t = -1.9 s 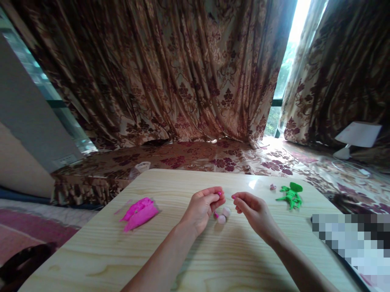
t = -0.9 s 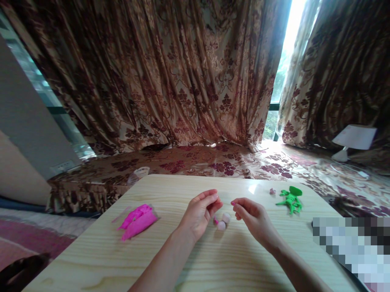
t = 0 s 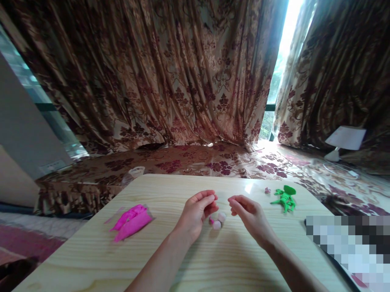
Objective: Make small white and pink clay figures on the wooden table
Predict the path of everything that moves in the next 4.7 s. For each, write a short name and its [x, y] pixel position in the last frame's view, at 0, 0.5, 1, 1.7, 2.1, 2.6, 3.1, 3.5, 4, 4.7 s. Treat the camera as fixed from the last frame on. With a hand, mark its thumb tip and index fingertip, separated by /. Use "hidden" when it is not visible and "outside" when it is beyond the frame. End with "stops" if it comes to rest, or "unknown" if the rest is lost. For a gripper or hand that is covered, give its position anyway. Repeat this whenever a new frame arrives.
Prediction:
tiny pink clay bit: hidden hidden hidden hidden [215, 197] [210, 196] [206, 195] hidden hidden hidden
left hand: [215, 198]/[214, 193] [216, 201]/[216, 194] [216, 196]/[215, 195] [213, 194]/[213, 187] [215, 201]/[217, 197] [215, 202]/[216, 196] [207, 197]/[209, 192] [210, 200]/[213, 195] stops
right hand: [233, 200]/[229, 203] [232, 202]/[230, 201] [232, 201]/[229, 203] [237, 200]/[232, 197] [235, 202]/[231, 201] [233, 202]/[231, 202] [229, 208]/[225, 207] [231, 207]/[226, 208] [231, 208]/[225, 208] [226, 217]/[219, 209]

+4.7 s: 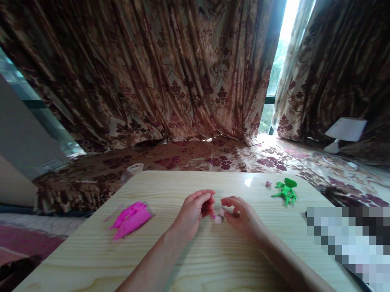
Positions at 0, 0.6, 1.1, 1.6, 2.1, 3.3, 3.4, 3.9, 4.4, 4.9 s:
white clay ball: [222, 212] [224, 200] [221, 199] [217, 199] [219, 197] [224, 200] [224, 201] [224, 201] [224, 200] [219, 194]
left hand: [212, 195]/[215, 193] [218, 195]/[225, 202] [220, 199]/[223, 201] [216, 194]/[223, 197] [218, 196]/[223, 195] [223, 201]/[225, 200] [223, 200]/[226, 200] [222, 198]/[227, 201] [221, 198]/[226, 200] [217, 195]/[222, 194]
right hand: [227, 212]/[220, 204] [228, 204]/[224, 193] [233, 199]/[227, 195] [231, 201]/[229, 197] [232, 202]/[229, 201] [232, 200]/[230, 198] [233, 199]/[230, 200] [236, 202]/[225, 194] [237, 204]/[225, 194] [222, 213]/[214, 205]

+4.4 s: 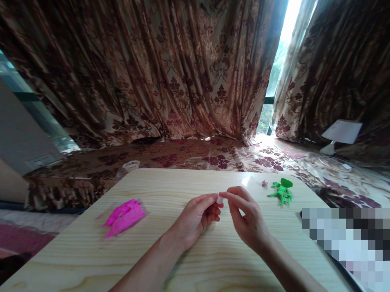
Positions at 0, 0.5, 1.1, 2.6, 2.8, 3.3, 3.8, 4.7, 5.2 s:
white clay ball: [219, 200] [214, 193] [217, 194] [219, 197] [219, 197] [219, 197] [202, 186] [200, 187] [194, 183]
small pink clay piece: hidden hidden hidden hidden hidden hidden [207, 215] [207, 215] [213, 211]
left hand: [216, 197]/[221, 199] [212, 194]/[217, 193] [214, 194]/[220, 193] [216, 199]/[217, 193] [214, 197]/[217, 191] [215, 196]/[216, 191] [201, 186]/[202, 182] [198, 184]/[202, 186] [191, 182]/[197, 179]
right hand: [232, 203]/[220, 193] [216, 212]/[209, 204] [218, 209]/[215, 209] [227, 200]/[224, 202] [228, 198]/[225, 201] [225, 199]/[223, 202] [224, 203]/[221, 202] [215, 221]/[210, 219] [212, 207]/[213, 211]

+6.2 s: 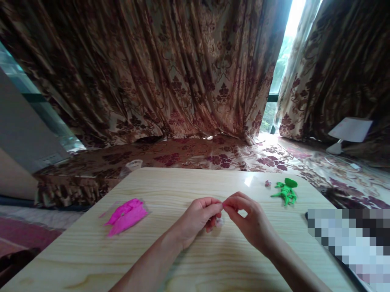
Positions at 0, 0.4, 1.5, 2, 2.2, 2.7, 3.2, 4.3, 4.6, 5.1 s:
white clay ball: hidden hidden [210, 196] [214, 199] [213, 198] [216, 205] [214, 198] [217, 196] [218, 199] [224, 196]
small pink clay piece: [222, 206] [223, 205] [222, 196] [226, 197] [224, 197] [226, 198] [234, 195] [229, 199] [230, 219] [230, 219]
left hand: [223, 204]/[223, 214] [223, 203]/[221, 212] [224, 195]/[224, 200] [224, 199]/[225, 200] [225, 196]/[223, 202] [224, 195]/[226, 201] [218, 197]/[222, 193] [221, 198]/[223, 192] [224, 202]/[227, 199] [226, 198]/[227, 190]
right hand: [228, 208]/[224, 211] [230, 205]/[226, 209] [242, 191]/[237, 190] [241, 193]/[237, 192] [240, 193]/[236, 194] [235, 199]/[231, 200] [237, 199]/[233, 201] [236, 200]/[231, 200] [237, 198]/[232, 198] [235, 199]/[233, 198]

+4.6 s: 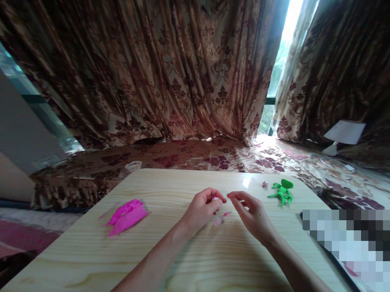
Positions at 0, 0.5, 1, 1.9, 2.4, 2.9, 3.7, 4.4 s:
white clay ball: [216, 200] [221, 197] [224, 198] stops
left hand: [222, 203]/[225, 200] [223, 199]/[225, 191] [226, 200]/[227, 192] [227, 200]/[228, 193] [226, 199]/[228, 193] [225, 198]/[226, 193] [224, 201]/[226, 188] [224, 198]/[227, 192]

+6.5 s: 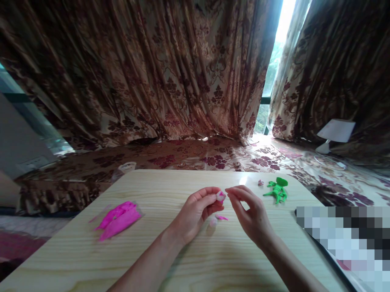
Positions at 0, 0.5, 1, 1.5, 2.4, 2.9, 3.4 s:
left hand: [218, 197]/[220, 192] [216, 198]/[220, 192] [215, 198]/[217, 191] [217, 197]/[220, 191] [219, 194]/[223, 190] [218, 194]/[221, 188] [205, 188]/[208, 183]
right hand: [232, 197]/[225, 193] [234, 195]/[228, 193] [230, 197]/[228, 195] [225, 200]/[226, 195] [237, 202]/[230, 200] [237, 203]/[230, 201] [228, 217]/[225, 215]

